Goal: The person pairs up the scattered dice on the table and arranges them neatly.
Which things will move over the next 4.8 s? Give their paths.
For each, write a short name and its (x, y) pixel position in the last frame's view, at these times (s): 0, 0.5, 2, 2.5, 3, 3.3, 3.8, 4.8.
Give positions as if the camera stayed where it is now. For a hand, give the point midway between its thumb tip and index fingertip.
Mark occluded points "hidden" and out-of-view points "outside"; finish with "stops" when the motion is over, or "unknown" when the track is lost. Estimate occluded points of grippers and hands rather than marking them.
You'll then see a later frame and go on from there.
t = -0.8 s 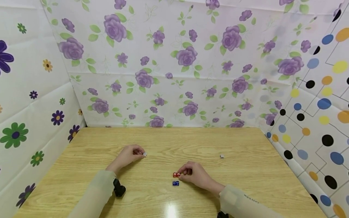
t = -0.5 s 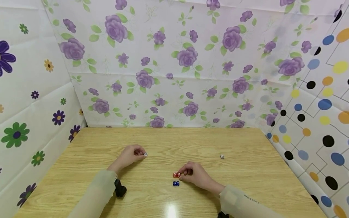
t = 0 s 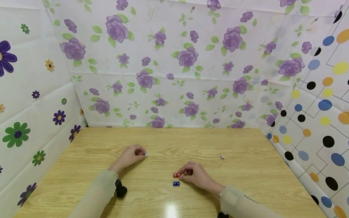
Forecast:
small white die: (147, 154) (149, 155) (169, 162) (172, 163) (174, 164) stops
left hand: (145, 154) (148, 155) (166, 161) (170, 163) (171, 164) stops

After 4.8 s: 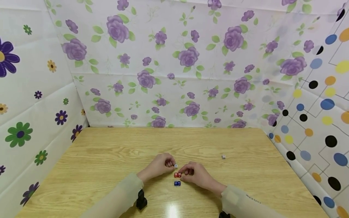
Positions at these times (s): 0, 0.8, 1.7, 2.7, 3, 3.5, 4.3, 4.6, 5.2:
small white die: (224, 157) hidden (224, 156) (202, 160) (196, 161) (188, 164) (182, 166) (181, 166) (179, 166)
right hand: (177, 174) (207, 152) (220, 156) (199, 159) (193, 160) (186, 163) (180, 166) stops

